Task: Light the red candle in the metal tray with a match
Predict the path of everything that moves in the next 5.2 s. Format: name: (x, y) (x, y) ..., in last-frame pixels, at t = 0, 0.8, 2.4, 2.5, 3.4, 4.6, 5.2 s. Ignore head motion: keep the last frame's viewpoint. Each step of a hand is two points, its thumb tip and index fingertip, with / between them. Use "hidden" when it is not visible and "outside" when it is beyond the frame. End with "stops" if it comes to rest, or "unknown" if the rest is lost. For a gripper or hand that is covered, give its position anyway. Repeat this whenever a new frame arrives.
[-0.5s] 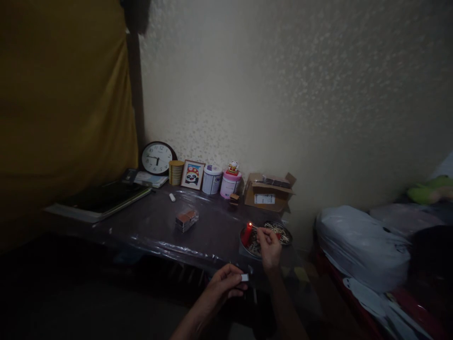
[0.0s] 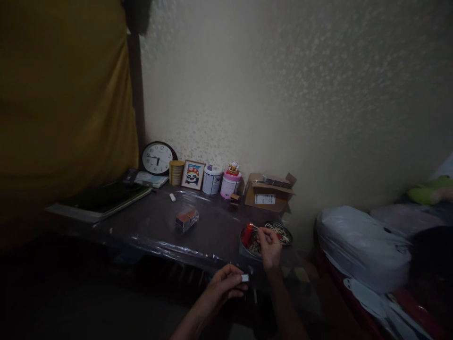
wooden matchstick: (256, 227) (255, 228) (305, 246) (304, 253) hidden hidden hidden
small matchbox: (243, 278) (244, 278) (244, 280) (244, 282) (242, 283) (235, 285) (235, 287)
left hand: (241, 275)/(241, 277) (241, 276)/(241, 277) (242, 279)/(242, 281) (242, 279)/(243, 282) (240, 280)/(240, 281) (238, 288)/(236, 278) (238, 289)/(239, 280)
right hand: (259, 229)/(260, 230) (259, 229)/(259, 229) (313, 252)/(314, 253) (307, 252)/(310, 256) unknown

